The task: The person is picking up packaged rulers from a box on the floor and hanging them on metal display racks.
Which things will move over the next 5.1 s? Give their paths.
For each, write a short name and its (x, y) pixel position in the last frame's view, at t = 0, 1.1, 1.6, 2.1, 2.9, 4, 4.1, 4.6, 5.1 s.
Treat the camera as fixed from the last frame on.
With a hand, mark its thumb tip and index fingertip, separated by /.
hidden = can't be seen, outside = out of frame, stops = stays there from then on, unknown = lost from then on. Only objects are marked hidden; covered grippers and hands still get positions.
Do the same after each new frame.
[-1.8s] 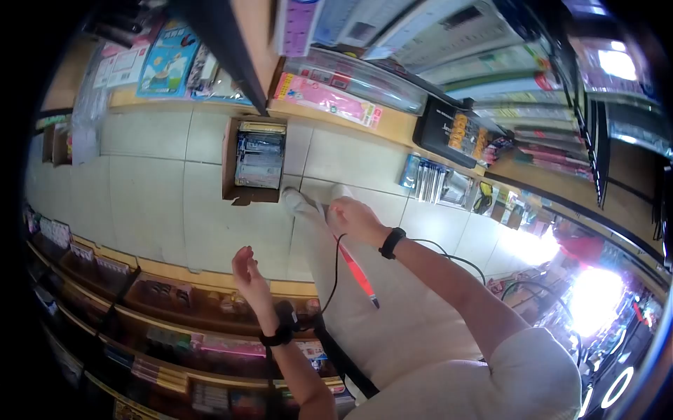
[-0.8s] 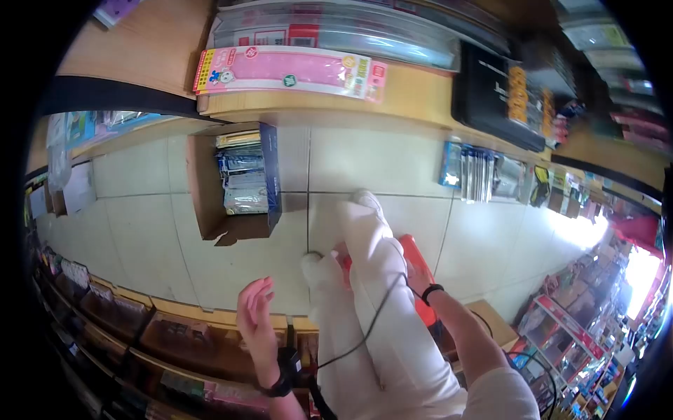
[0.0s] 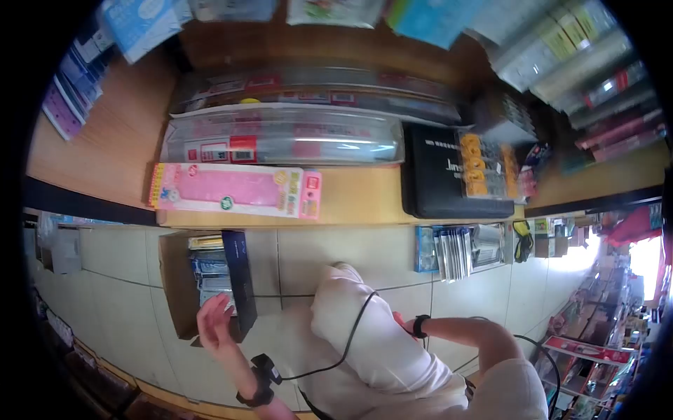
open cardboard box: (206, 283) (206, 283) (207, 293) (214, 306) (252, 329) (251, 341) (238, 351) stops
red plastic stool: (400, 320) hidden hidden hidden (296, 377) stops
bundle of packaged rulers: (216, 289) (216, 289) (216, 289) (216, 289) (216, 289) (216, 289) (265, 345) (268, 333) (264, 338)
left hand: (218, 312)/(220, 297) (220, 387)/(217, 375) (254, 311)/(234, 303) (270, 333)/(252, 329) (273, 337)/(268, 338) (265, 337)/(269, 334) (262, 338)/(266, 335) (271, 333)/(275, 337) (264, 329)/(269, 349)
right hand: (382, 341)/(383, 330) (481, 382)/(485, 381) (478, 323)/(480, 327) (289, 345)/(287, 330) (238, 293)/(242, 284) (254, 90)/(258, 83) (244, 94)/(251, 76) (213, 340)/(207, 332) (232, 320)/(228, 311)

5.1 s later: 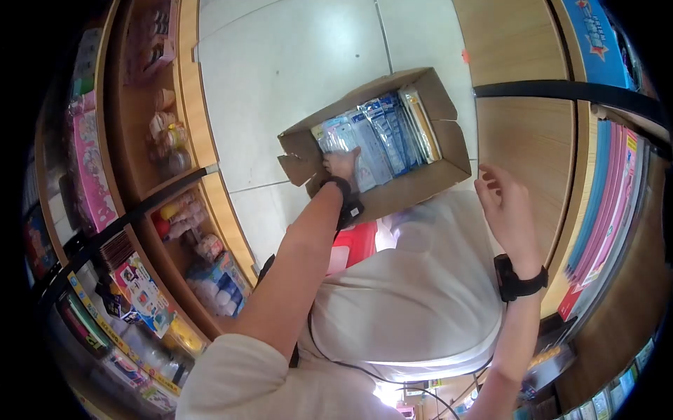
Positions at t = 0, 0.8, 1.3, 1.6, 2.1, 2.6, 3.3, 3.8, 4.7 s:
bundle of packaged rulers: (352, 152) (364, 155) (373, 165) (379, 185) (457, 266) (451, 361) (446, 395) (428, 388) (430, 377)
left hand: (359, 147)/(324, 152) (357, 148)/(333, 152) (363, 151)/(331, 154) (387, 156)/(378, 149) outside/(509, 369) outside/(470, 407) outside/(456, 418) outside/(464, 419) outside/(463, 407)
right hand: (481, 181)/(485, 168) (481, 189)/(482, 177) (481, 186)/(482, 173) (485, 184)/(485, 169) outside/(523, 412) outside/(470, 404) outside/(422, 397) outside/(408, 399) (396, 419)/(427, 400)

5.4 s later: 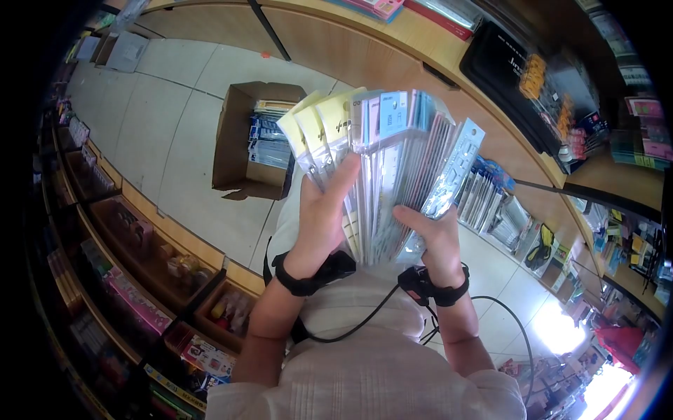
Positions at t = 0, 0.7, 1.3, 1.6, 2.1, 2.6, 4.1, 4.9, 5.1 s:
bundle of packaged rulers: (394, 176) (432, 185) (432, 193) (434, 197) (422, 195) (455, 164) hidden hidden hidden
clear packaged ruler: (364, 173) (359, 176) (360, 182) (354, 184) (365, 190) (389, 137) hidden hidden hidden
yellow-topped ruler pack: (334, 168) (326, 171) (324, 171) (316, 170) (332, 180) (358, 122) hidden hidden hidden
left hand: (354, 156)/(360, 136) (353, 154)/(348, 125) (348, 150)/(353, 131) (342, 149)/(346, 128) (365, 160)/(351, 138) (388, 125)/(368, 104) unknown
right hand: (397, 209)/(404, 179) (396, 217)/(409, 181) (397, 233)/(406, 189) (404, 236)/(414, 190) (394, 236)/(402, 196) (421, 218)/(433, 169) unknown

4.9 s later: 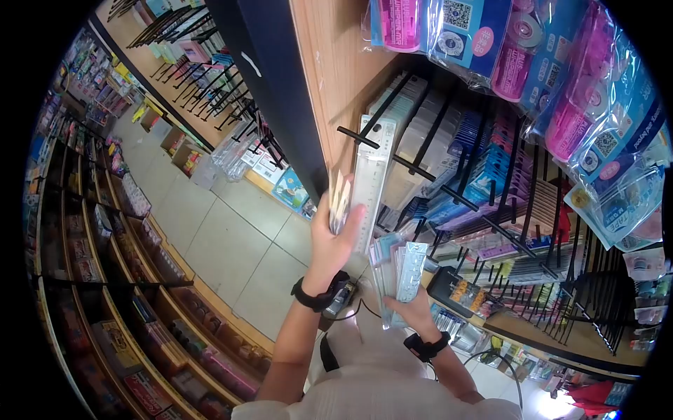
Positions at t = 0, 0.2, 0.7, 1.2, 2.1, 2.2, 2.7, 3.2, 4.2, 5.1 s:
bundle of packaged rulers: (397, 273) (397, 275) (389, 299) (389, 338) (487, 351) (488, 348) (473, 356) (474, 367) (480, 369) (474, 372)
clear packaged ruler: (369, 184) (372, 178) (366, 162) stops
yellow-topped ruler pack: (339, 205) (352, 196) (321, 250) (366, 301) (506, 321) (508, 318) (497, 347) (505, 362) (509, 365) (503, 364)
left hand: (361, 204)/(349, 179) (369, 190)/(355, 173) (342, 251)/(340, 237) (376, 315)/(377, 296) (480, 361)/(481, 340) (490, 368)/(485, 339) (480, 356)/(478, 336) (486, 368)/(482, 338) (488, 367)/(488, 347) (479, 364)/(481, 350)
right hand: (386, 297)/(397, 277) (386, 297)/(396, 277) (375, 326)/(386, 302) (372, 368)/(386, 339) (466, 371)/(479, 352) (469, 368)/(484, 350) (476, 375)/(503, 341) (498, 373)/(523, 344) (499, 377)/(518, 350) (490, 375)/(513, 353)

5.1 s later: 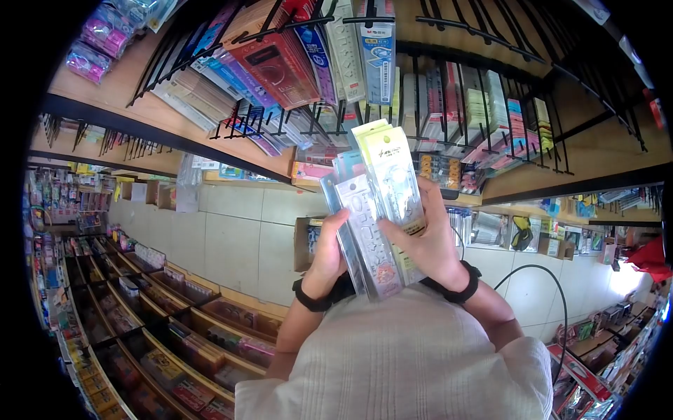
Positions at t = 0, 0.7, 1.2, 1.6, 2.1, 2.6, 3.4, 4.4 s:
bundle of packaged rulers: (360, 226) (369, 232) (359, 230) (352, 225) (363, 216) (361, 218) (362, 226) (363, 213)
yellow-topped ruler pack: (397, 199) (393, 201) (388, 201) (397, 197) (392, 190) (397, 179) (397, 192) (410, 195)
left hand: (340, 207)/(363, 194) (367, 216)/(363, 182) (370, 212)/(370, 190) (362, 210)/(369, 189) (376, 209)/(369, 182) (385, 211)/(377, 181) (386, 221)/(377, 189) (381, 218)/(373, 191)
right hand: (384, 223)/(408, 178) (378, 229)/(409, 176) (383, 220)/(400, 176) (390, 212)/(408, 166) (379, 211)/(401, 165) (380, 198)/(396, 168) (393, 199)/(401, 175) (403, 208)/(401, 189)

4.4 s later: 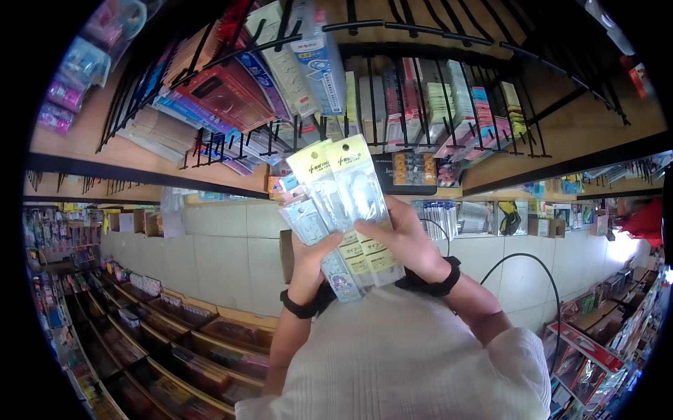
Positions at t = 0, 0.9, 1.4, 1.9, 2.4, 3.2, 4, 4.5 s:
bundle of packaged rulers: (322, 233) (316, 240) (302, 223) (304, 214) (304, 216) (283, 228) (273, 237) (299, 233)
yellow-topped ruler pack: (365, 210) (343, 237) (337, 218) (342, 203) (337, 198) (306, 203) (288, 219) (323, 226)
left hand: (340, 237)/(330, 209) (325, 254)/(322, 238) (306, 228)/(301, 215) (307, 219)/(303, 204) (310, 220)/(306, 206) (287, 231)/(284, 218) (276, 240)/(275, 229) (304, 237)/(301, 221)
right hand: (359, 225)/(356, 205) (334, 252)/(338, 240) (343, 218)/(335, 216) (351, 201)/(341, 199) (345, 196)/(337, 194) (311, 200)/(305, 197) (292, 220)/(288, 213) (327, 229)/(324, 223)

